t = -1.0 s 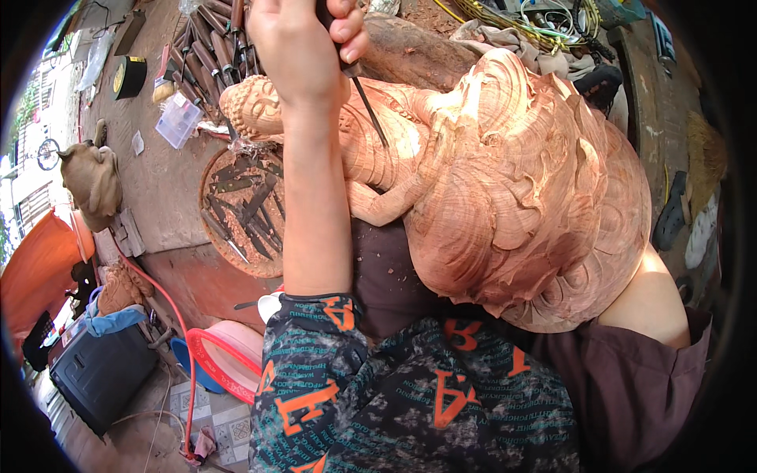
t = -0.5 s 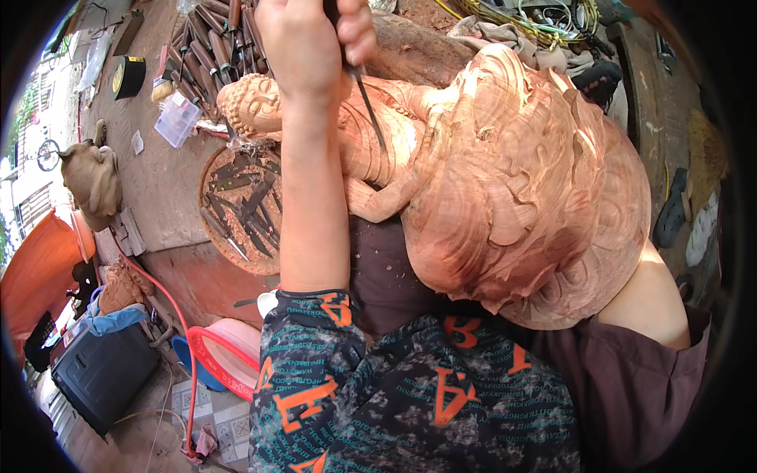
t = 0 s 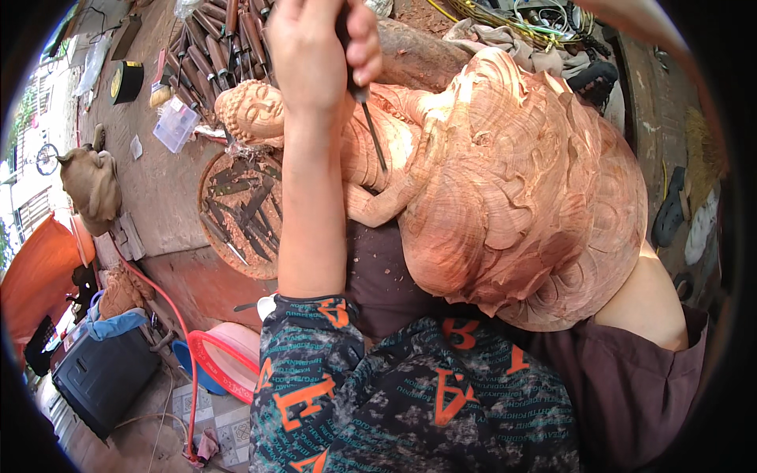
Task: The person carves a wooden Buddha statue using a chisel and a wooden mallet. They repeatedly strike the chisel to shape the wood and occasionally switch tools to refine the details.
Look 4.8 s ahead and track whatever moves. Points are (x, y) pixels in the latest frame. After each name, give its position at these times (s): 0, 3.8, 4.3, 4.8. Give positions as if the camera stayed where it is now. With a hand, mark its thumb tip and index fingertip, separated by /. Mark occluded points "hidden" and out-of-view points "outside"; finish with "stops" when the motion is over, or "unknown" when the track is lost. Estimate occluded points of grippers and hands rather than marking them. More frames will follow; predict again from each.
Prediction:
narrow chisel with dark wooden handle: (360, 92) (373, 109) (376, 121) (366, 141)

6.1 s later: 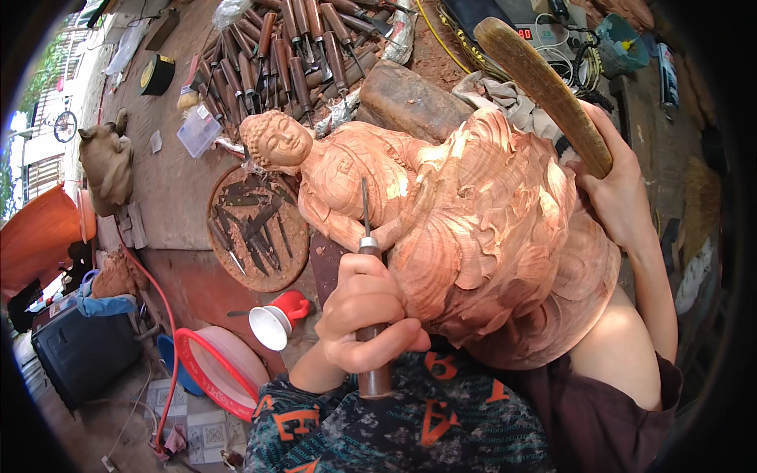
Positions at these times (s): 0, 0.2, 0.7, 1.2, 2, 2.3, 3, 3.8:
narrow chisel with dark wooden handle: (370, 278) (382, 275) (400, 265) (403, 257) (306, 113) (308, 83) (317, 82) (334, 81)
long flat wooden mallet: (550, 92) (549, 93) (577, 371) (582, 346) (582, 56) (642, 99) hidden hidden
left hand: (439, 340)/(419, 331) (457, 349)/(434, 327) (480, 326)/(457, 310) (479, 331)/(463, 305) (215, 32)/(240, 21) (213, 12)/outside outside/(284, 7) outside
right hand: (575, 166)/(574, 106) (574, 164)/(569, 103) (612, 247)/(614, 255) (620, 257)/(594, 310) (595, 144)/(605, 80) (567, 35)/outside (528, 28)/outside (516, 20)/outside

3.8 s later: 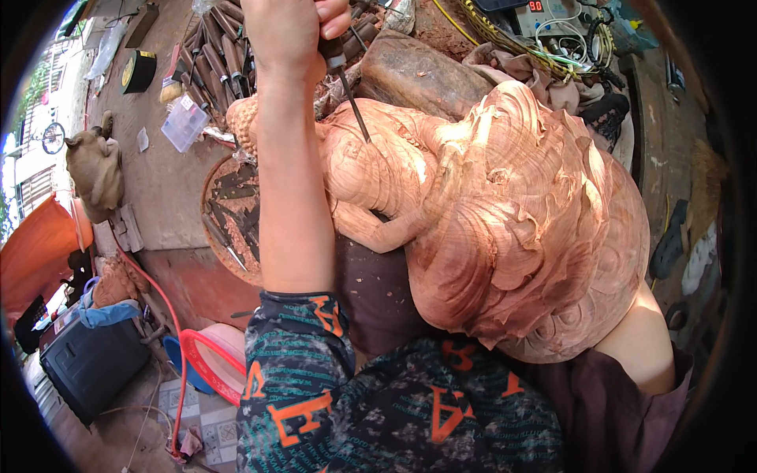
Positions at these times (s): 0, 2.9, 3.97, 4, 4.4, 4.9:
carved wooden Buddha statue: (479, 207) (479, 207) (486, 201) (487, 201) (479, 195) (473, 186)
narrow chisel with dark wooden handle: (332, 53) (381, 77) (340, 101) (329, 92) (289, 115) (204, 89)
long flat wooden mallet: hidden hidden (571, 48) (564, 56) (546, 63) (546, 69)
left hand: outside outside (300, 4)/(306, 7) (268, 9)/(274, 13) (194, 69)/(208, 52) (196, 61)/(182, 52)

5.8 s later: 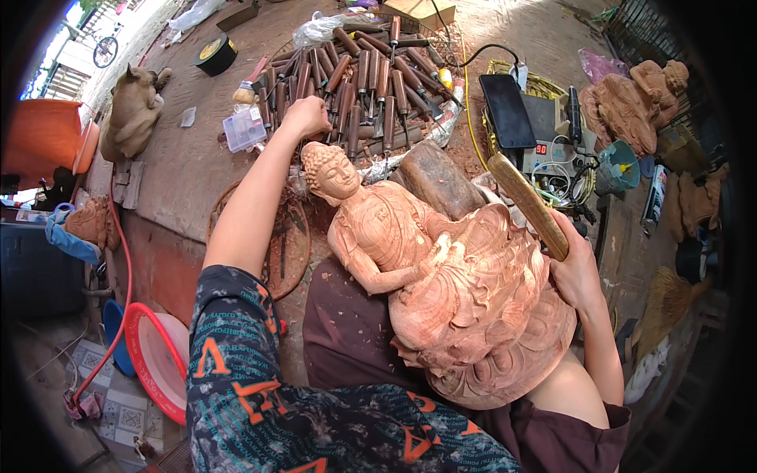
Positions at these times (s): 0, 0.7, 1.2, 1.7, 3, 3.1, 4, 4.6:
left hand: (329, 128)/(320, 123) (330, 124)/(321, 125) (302, 110)/(303, 112) (289, 128)/(288, 131) (275, 107)/(276, 105) (278, 93)/(280, 91) (336, 81)/(335, 82) (351, 83)/(344, 79)

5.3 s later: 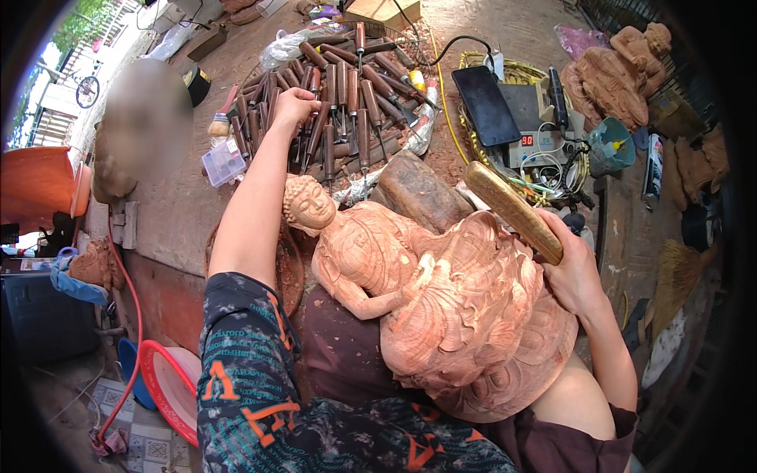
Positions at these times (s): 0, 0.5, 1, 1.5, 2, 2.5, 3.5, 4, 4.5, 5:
carved wooden Buddha statue: (440, 291) (443, 291) (449, 287) (453, 281) (453, 285) (453, 285) (453, 293) stops
long flat wooden mallet: (516, 210) (519, 209) (525, 203) (528, 203) (527, 203) (524, 205) (530, 195) stops
gouge chisel with brown wooden handle: hidden hidden hidden hidden hidden (254, 113) (309, 328) (340, 343) (342, 341) (345, 337)
left hand: (316, 102)/(309, 98) (308, 91)/(306, 87) (271, 156)/(274, 156) (265, 155)/(264, 154) (270, 147)/(266, 148) (273, 119)/(263, 110) (299, 349)/(308, 315) (353, 355)/(352, 335) (353, 347)/(354, 336) (355, 338)/(355, 332)
right hand: (538, 259)/(535, 213) (543, 260)/(536, 212) (545, 253)/(540, 208) (536, 251)/(539, 206) (540, 255)/(538, 209) (544, 258)/(541, 212) (546, 251)/(543, 205) (547, 251)/(546, 202) (551, 248)/(547, 202) (541, 240)/(543, 200)

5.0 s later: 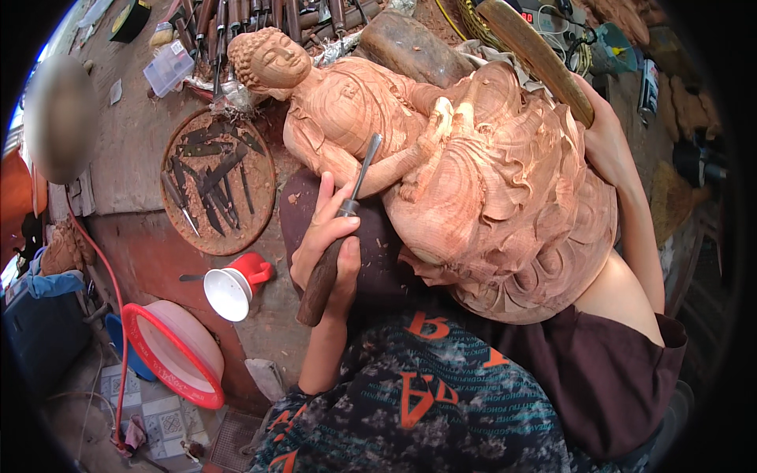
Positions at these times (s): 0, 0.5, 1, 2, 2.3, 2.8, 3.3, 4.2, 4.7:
carved wooden Buddha statue: (455, 171) (457, 171) (457, 171) (464, 168) (466, 151) (460, 155) stops
long flat wooden mallet: (539, 59) (545, 58) (546, 57) (544, 57) (542, 43) (548, 49) (543, 55) (540, 45) (544, 54)
gouge chisel with brown wooden handle: (339, 231) (344, 231) (323, 232) (324, 223) (339, 205) (323, 226) (329, 223) stops
left hand: (351, 230)/(351, 220) (355, 238)/(354, 216) (327, 242)/(328, 216) (337, 228)/(333, 208) (354, 206)/(351, 189) (343, 218)/(342, 192) (343, 224)/(346, 202) (335, 211)/(336, 186) (341, 216)/(345, 196)

